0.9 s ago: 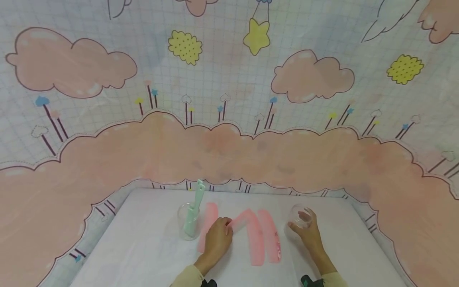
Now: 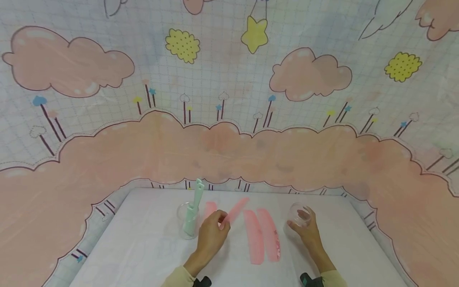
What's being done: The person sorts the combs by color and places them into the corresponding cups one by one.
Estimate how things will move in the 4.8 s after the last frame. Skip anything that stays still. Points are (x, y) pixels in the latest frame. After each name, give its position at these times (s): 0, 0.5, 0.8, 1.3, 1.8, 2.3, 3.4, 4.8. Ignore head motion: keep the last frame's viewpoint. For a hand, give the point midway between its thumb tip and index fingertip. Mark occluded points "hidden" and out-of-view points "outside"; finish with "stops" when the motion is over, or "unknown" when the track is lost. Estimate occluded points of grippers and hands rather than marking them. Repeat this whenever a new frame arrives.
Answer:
pink comb: (230, 216) (233, 211) (238, 204) (254, 199) (272, 201) (279, 195) (294, 188) (299, 203)
left hand: (224, 220) (226, 214) (232, 210) (248, 206) (265, 206) (272, 197) (288, 191) (292, 205)

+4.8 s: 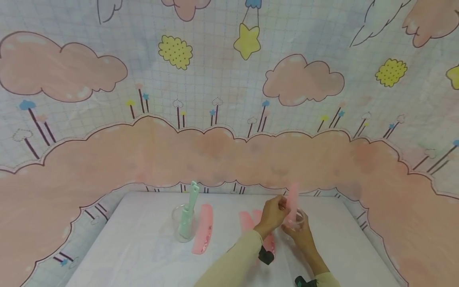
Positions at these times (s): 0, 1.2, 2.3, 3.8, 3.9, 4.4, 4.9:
pink comb: (204, 230) (204, 230) (204, 230) (204, 230) (205, 224) (210, 227) (214, 230)
left hand: (284, 206) (278, 208) (250, 207) (212, 225) (212, 226) (215, 228) (212, 231)

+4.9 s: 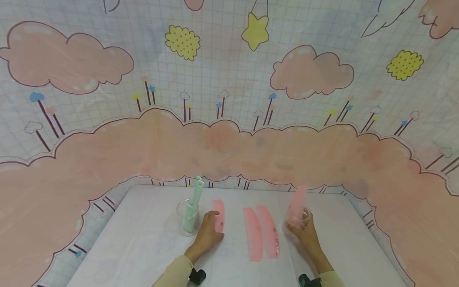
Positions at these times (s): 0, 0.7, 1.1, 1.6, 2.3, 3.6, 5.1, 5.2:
pink comb: (219, 222) (221, 218) (223, 219) (225, 215) (228, 212) (245, 196) (282, 187) (284, 187)
left hand: (217, 224) (216, 217) (218, 219) (220, 215) (221, 208) (237, 191) (273, 184) (274, 184)

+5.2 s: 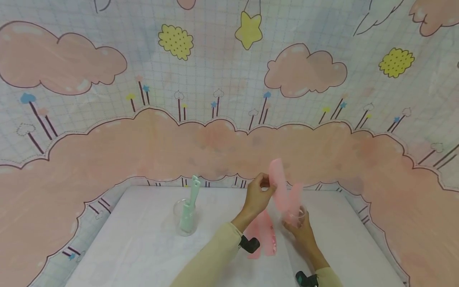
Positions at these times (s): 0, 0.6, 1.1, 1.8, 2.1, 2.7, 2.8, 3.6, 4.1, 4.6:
pink comb: (279, 185) (289, 186) (292, 189) (295, 193) (296, 196) (295, 200) (295, 200) (294, 204) stops
left hand: (270, 183) (280, 183) (284, 185) (286, 188) (287, 191) (288, 195) (288, 196) (285, 203) (284, 202) (276, 196)

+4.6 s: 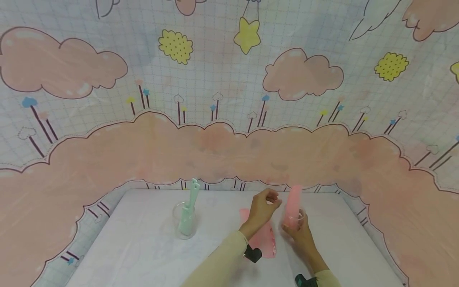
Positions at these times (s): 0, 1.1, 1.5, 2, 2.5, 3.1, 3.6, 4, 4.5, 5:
pink comb: (253, 238) (253, 238) (253, 238) (253, 238) (253, 238) (252, 230) (247, 228) (245, 225) (243, 220) (240, 216)
left hand: (275, 198) (257, 206) (251, 212) (248, 215) (249, 220) (250, 231) (241, 230) (239, 224) (239, 219) (234, 214)

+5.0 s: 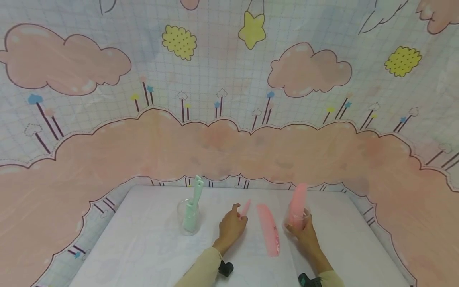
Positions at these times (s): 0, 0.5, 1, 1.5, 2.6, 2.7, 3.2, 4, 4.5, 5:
pink comb: (243, 214) (239, 211) (239, 209) (236, 209) (241, 202) (241, 200) (250, 194) (267, 187) (279, 184) (291, 186)
left hand: (238, 212) (234, 213) (233, 210) (232, 209) (234, 200) (235, 198) (244, 192) (261, 187) (272, 184) (284, 185)

